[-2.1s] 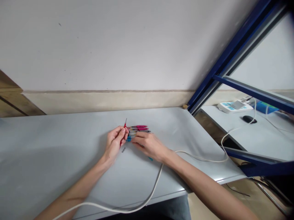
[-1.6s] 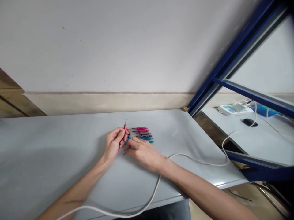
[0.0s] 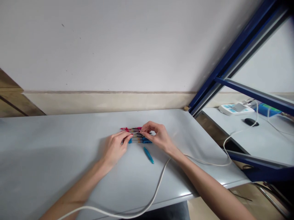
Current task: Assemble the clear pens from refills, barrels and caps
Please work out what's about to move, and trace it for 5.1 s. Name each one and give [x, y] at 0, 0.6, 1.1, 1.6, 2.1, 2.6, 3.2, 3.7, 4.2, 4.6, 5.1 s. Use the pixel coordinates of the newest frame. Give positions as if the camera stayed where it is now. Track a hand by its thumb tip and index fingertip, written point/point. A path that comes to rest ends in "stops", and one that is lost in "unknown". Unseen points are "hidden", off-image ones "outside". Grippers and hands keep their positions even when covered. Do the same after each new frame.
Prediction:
clear pen barrel with red clip: hidden hidden hidden hidden hidden hidden hidden hidden [117, 144] [117, 135] [127, 134]
blue pen cap: [148, 155] [148, 155] [148, 155] [148, 153] [144, 126] [142, 134] [140, 136] [140, 137] [141, 136] [142, 135] [143, 134]
left hand: [132, 136]/[135, 138] [132, 136]/[134, 138] [136, 142]/[136, 145] [136, 140]/[138, 141] [130, 134]/[132, 135] [131, 140]/[133, 139] [131, 140]/[131, 143] [133, 141]/[135, 131] [134, 146]/[145, 131] [130, 146]/[146, 135] [126, 134]/[129, 133]
right hand: [142, 131]/[142, 133] [141, 133]/[138, 134] [136, 138]/[140, 145] [147, 154]/[151, 154] [142, 125]/[140, 126] [142, 131]/[139, 132] [140, 136]/[139, 135] [141, 137]/[139, 136] [140, 139]/[135, 141] [140, 138]/[138, 145] [142, 133]/[141, 134]

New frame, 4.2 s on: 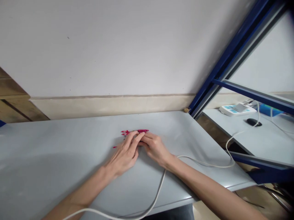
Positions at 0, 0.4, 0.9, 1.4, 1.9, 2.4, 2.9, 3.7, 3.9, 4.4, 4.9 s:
clear pen barrel with red clip: [118, 147] [118, 138] [127, 137] [125, 140] [129, 140] [126, 137] [127, 140] [126, 139] [127, 140] [131, 148] [130, 147]
blue pen cap: [141, 138] [142, 137] [143, 136] [141, 137] [142, 138] [143, 136] [142, 137] [143, 137] [142, 138] [148, 145] [146, 145]
red ink refill: hidden hidden [134, 137] [134, 139] [136, 140] [134, 137] [134, 138] [135, 138] [135, 139] [138, 148] [137, 147]
left hand: [135, 148]/[145, 132] [131, 148]/[146, 136] [127, 136]/[129, 135] [131, 140]/[132, 136] [131, 141]/[132, 140] [129, 138]/[132, 135] [130, 140]/[131, 139] [130, 138]/[130, 141] [131, 140]/[131, 142] [134, 147]/[134, 148] [133, 147]/[131, 146]
right hand: [141, 141]/[135, 144] [140, 140]/[139, 147] [142, 135]/[141, 137] [141, 136]/[141, 139] [141, 136]/[142, 142] [142, 135]/[141, 137] [142, 134]/[143, 141] [141, 136]/[142, 140] [141, 138]/[144, 143] [140, 150]/[150, 151] [142, 149]/[144, 147]

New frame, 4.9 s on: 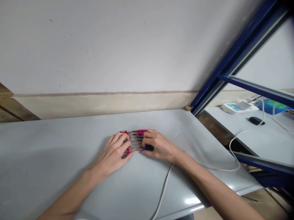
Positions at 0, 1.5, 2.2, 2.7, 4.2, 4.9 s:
bunch of clear pens: [136, 139] [138, 144] [139, 141] [137, 138] [133, 141] [136, 145]
left hand: [132, 150]/[130, 149] [134, 152]/[136, 135] [134, 153]/[139, 137] [132, 152]/[140, 142] [119, 147]/[127, 146] [128, 143]/[131, 142]
right hand: [141, 152]/[144, 149] [143, 158]/[136, 133] [144, 156]/[144, 147] [145, 149]/[142, 146] [137, 144]/[133, 142] [142, 141]/[134, 139]

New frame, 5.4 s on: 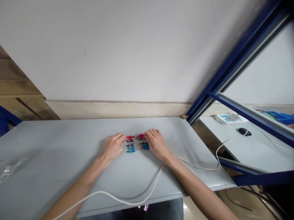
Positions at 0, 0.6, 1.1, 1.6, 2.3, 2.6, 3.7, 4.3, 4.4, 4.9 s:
clear pen barrel with red clip: hidden [129, 147] [133, 167] stops
red ink refill: hidden [136, 141] [146, 156] [141, 167] stops
left hand: [123, 139]/[126, 142] [134, 144]/[134, 149] [132, 152]/[132, 153] [132, 153]/[132, 155] [133, 154]/[133, 156] [134, 154]/[133, 158] [138, 147]/[140, 145] [131, 144]/[131, 149] [131, 144]/[131, 149] [132, 146]/[131, 152]
right hand: [146, 136]/[144, 138] [140, 143]/[135, 143] [143, 147]/[144, 152] [141, 157]/[142, 161] [139, 165]/[140, 162] [142, 150]/[144, 154] [146, 147]/[145, 146] [140, 143]/[137, 143] [139, 144]/[136, 142] [138, 145]/[136, 147]

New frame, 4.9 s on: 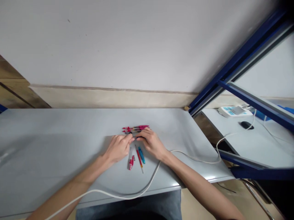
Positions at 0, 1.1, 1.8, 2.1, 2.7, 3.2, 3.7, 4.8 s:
clear pen barrel with blue clip: hidden hidden [131, 140] [131, 140] [131, 135] [131, 144] [132, 142] [126, 162]
blue pen cap: hidden hidden [144, 146] [144, 147] [148, 141] [145, 151] stops
red ink refill: hidden hidden [136, 131] [136, 131] [138, 132] [140, 134] [147, 130] [138, 156]
left hand: [131, 138]/[130, 144] [129, 136]/[135, 135] [127, 134]/[130, 136] [127, 135]/[130, 137] [128, 136]/[130, 138] [134, 140]/[135, 141] [135, 139]/[135, 137] [131, 142]/[129, 147]
right hand: [138, 137]/[136, 140] [140, 136]/[135, 135] [137, 147]/[134, 148] [137, 150]/[136, 153] [141, 143]/[140, 144] [142, 142]/[144, 144] [155, 120]/[152, 124] [141, 137]/[143, 139]

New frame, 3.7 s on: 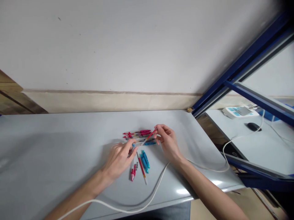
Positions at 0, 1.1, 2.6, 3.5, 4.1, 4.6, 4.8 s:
clear pen barrel with blue clip: [133, 150] [127, 172] stops
red ink refill: [149, 137] [140, 165] stops
left hand: [136, 147]/[136, 144] [132, 150]/[130, 156] [132, 141]/[134, 142] [128, 132]/[131, 136] [129, 138]/[133, 142] stops
right hand: [157, 126]/[154, 130] [142, 144]/[145, 146] [143, 141]/[140, 141] [143, 131]/[140, 130] [140, 138]/[138, 136] stops

